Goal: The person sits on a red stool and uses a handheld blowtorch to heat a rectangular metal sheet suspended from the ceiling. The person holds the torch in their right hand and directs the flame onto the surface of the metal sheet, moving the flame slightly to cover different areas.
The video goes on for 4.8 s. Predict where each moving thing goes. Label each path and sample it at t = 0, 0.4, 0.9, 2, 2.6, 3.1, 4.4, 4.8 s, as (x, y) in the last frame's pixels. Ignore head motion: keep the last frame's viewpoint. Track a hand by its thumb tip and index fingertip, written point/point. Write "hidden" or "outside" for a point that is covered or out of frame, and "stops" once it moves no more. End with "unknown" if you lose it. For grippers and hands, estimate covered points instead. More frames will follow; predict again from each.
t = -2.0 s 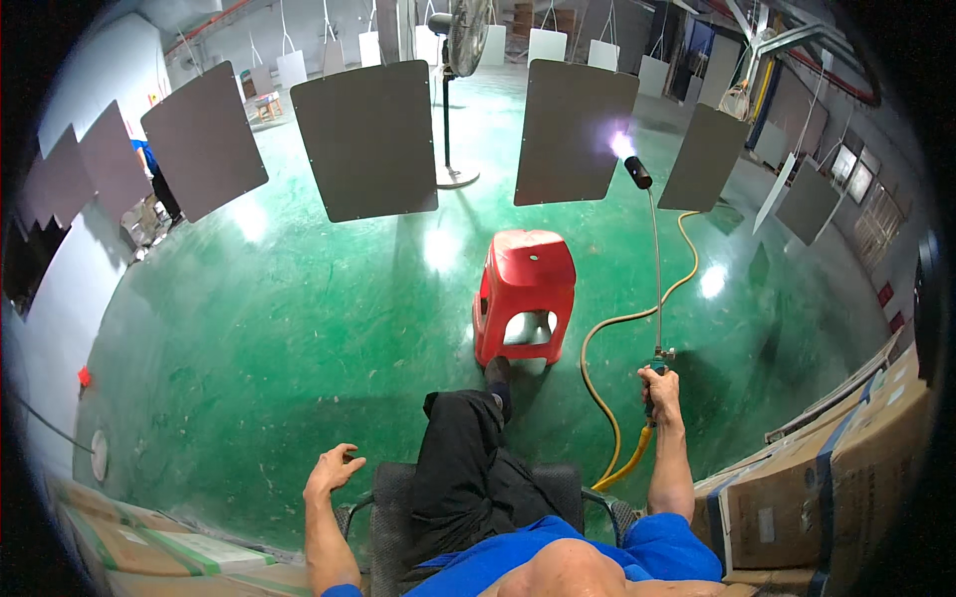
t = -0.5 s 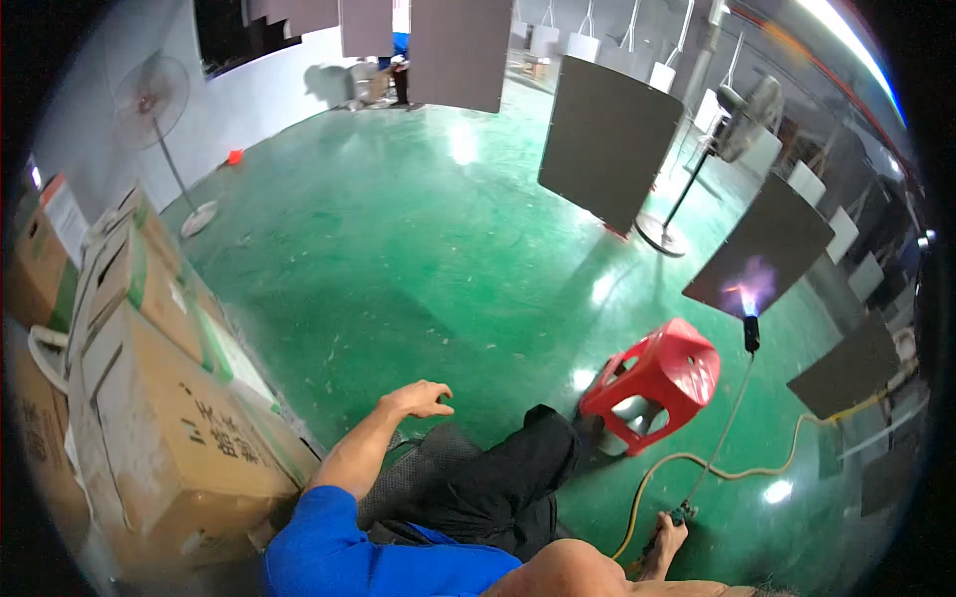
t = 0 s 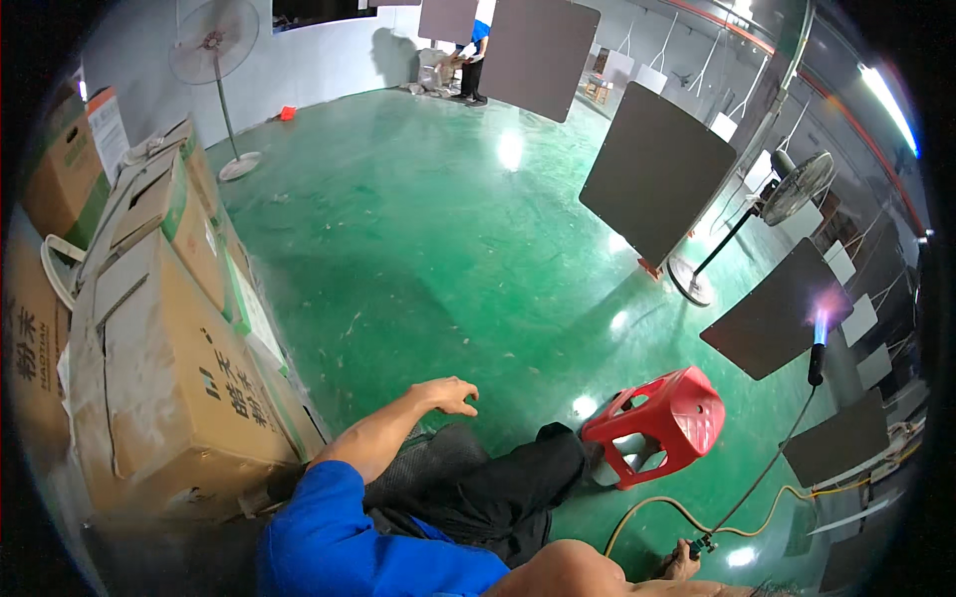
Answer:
long-wand gas blowtorch: (768, 466) (755, 460) (735, 491) (706, 432) (693, 455) (744, 444) (674, 418) (723, 470)
right hand: (684, 540)/(685, 543) (667, 548)/(670, 550) (655, 551)/(658, 552) (641, 526)/(645, 529) (630, 537)/(634, 541) (668, 524)/(671, 527) (624, 524)/(628, 525) (641, 547)/(644, 551)

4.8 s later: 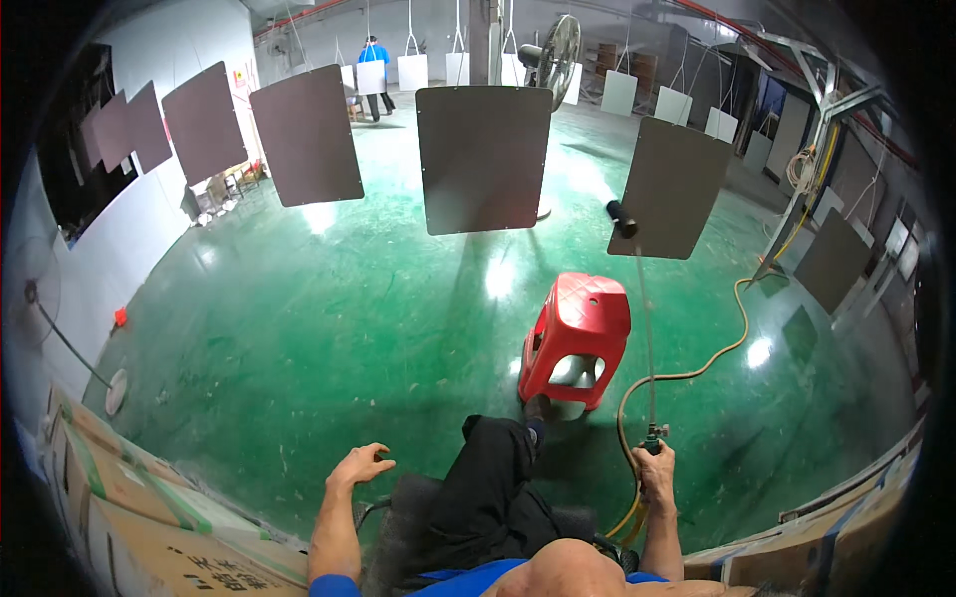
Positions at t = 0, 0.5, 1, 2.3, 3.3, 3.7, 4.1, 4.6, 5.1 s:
long-wand gas blowtorch: (650, 336) (686, 300) (660, 324) (666, 372) (679, 299) (630, 319) (628, 350) (649, 312) (611, 258)
left hand: (393, 464)/(385, 449) (393, 463)/(385, 449) (378, 455)/(367, 443) (376, 457)/(366, 444) (382, 459)/(372, 447) stops
right hand: (637, 448)/(643, 448) (662, 421)/(667, 421) (647, 442)/(652, 442) (647, 464)/(649, 470) (656, 420)/(661, 420) (630, 439)/(636, 438) (632, 457)/(638, 457) (641, 427)/(647, 427) (620, 385)/(628, 385)

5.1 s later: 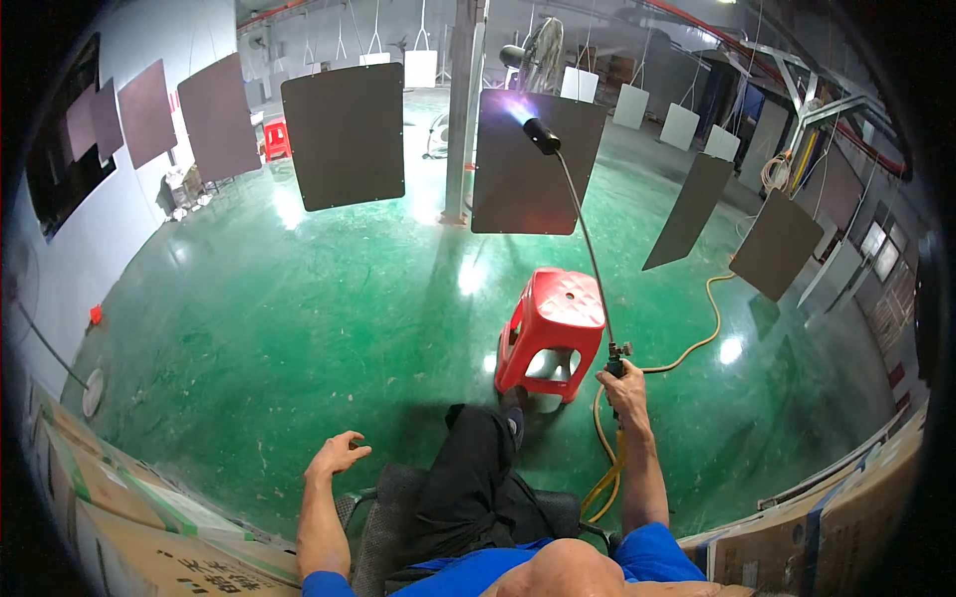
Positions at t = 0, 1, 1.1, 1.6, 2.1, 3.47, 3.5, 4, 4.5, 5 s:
long-wand gas blowtorch: (592, 251) (535, 324) (541, 328) (589, 338) (614, 295) (655, 326) (652, 328) (630, 360) (611, 368) (624, 369)
left hand: (369, 450)/(359, 438) (371, 452)/(360, 440) (371, 452)/(360, 440) (372, 453)/(361, 441) (372, 452)/(362, 439) (410, 471)/(397, 460) (411, 472)/(398, 461) (412, 472)/(396, 462) (360, 460)/(347, 444) (337, 487)/(326, 475)
right hand: (601, 373)/(609, 372) (574, 425)/(584, 418) (578, 427)/(589, 424) (604, 436)/(614, 435) (615, 405)/(623, 406) (635, 438)/(639, 438) (634, 441)/(638, 441) (620, 464)/(624, 464) (606, 470)/(610, 469) (612, 459)/(615, 461)

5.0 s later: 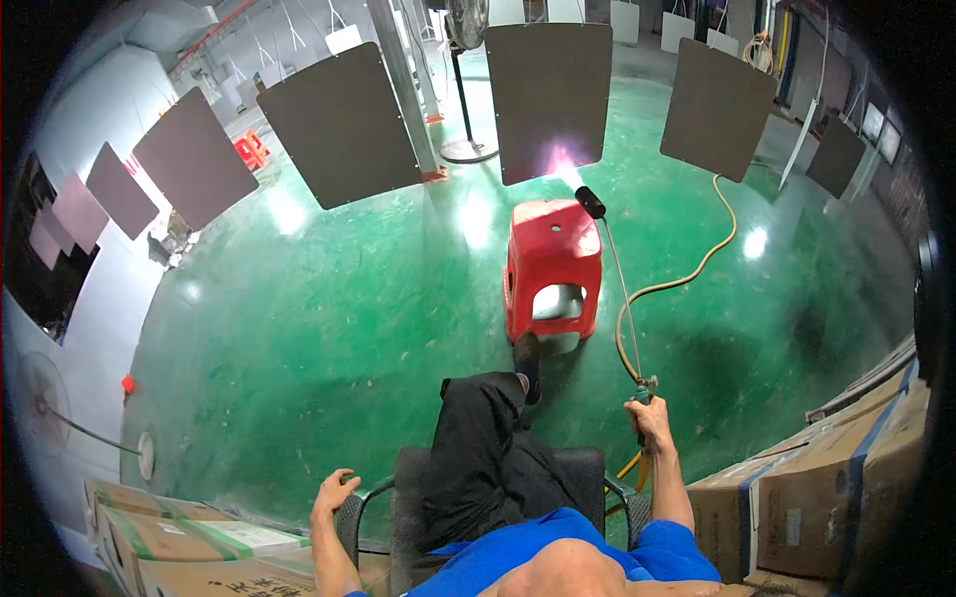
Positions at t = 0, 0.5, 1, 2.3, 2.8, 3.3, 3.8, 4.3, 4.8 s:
long-wand gas blowtorch: (624, 300) (639, 264) (651, 201) (599, 263) (598, 223) (548, 194) (527, 260) (541, 279) (572, 250)
right hand: (629, 404)/(633, 405) (640, 372)/(645, 374) (653, 326)/(659, 325) (624, 383)/(630, 382) (622, 351)/(627, 348) (595, 335)/(602, 331) (583, 375)/(590, 371) (587, 378)/(595, 374) (606, 359)/(614, 358)

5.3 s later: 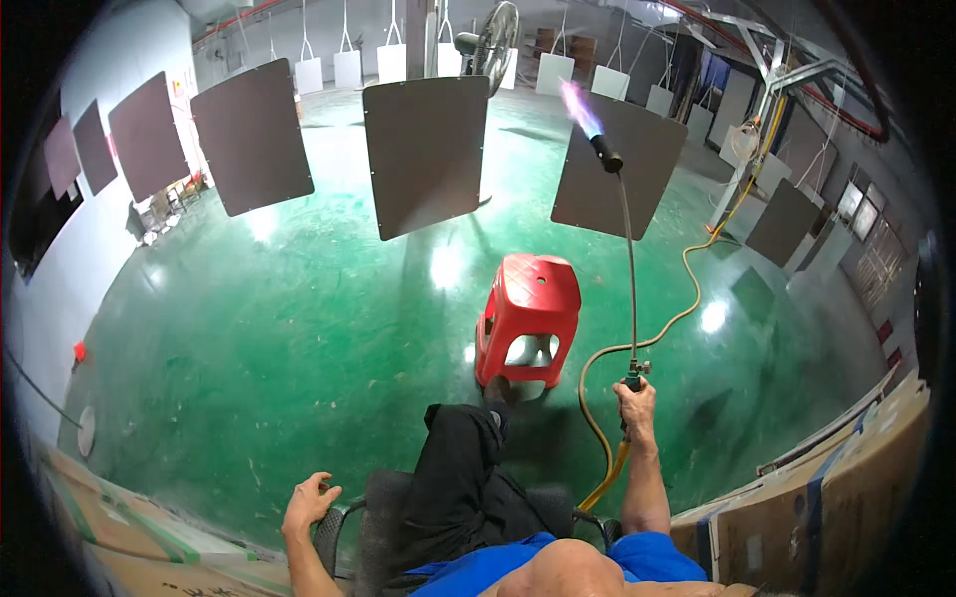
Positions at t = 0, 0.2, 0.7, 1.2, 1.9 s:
long-wand gas blowtorch: (632, 269) (640, 262) (617, 301) (601, 331) (634, 342)
left hand: (338, 491)/(325, 476) (350, 491)/(337, 474) (372, 489)/(360, 473) stops
right hand: (616, 384)/(623, 384) (623, 377)/(629, 379) (613, 405)/(620, 406) (604, 425)/(612, 426) (622, 437)/(627, 440)

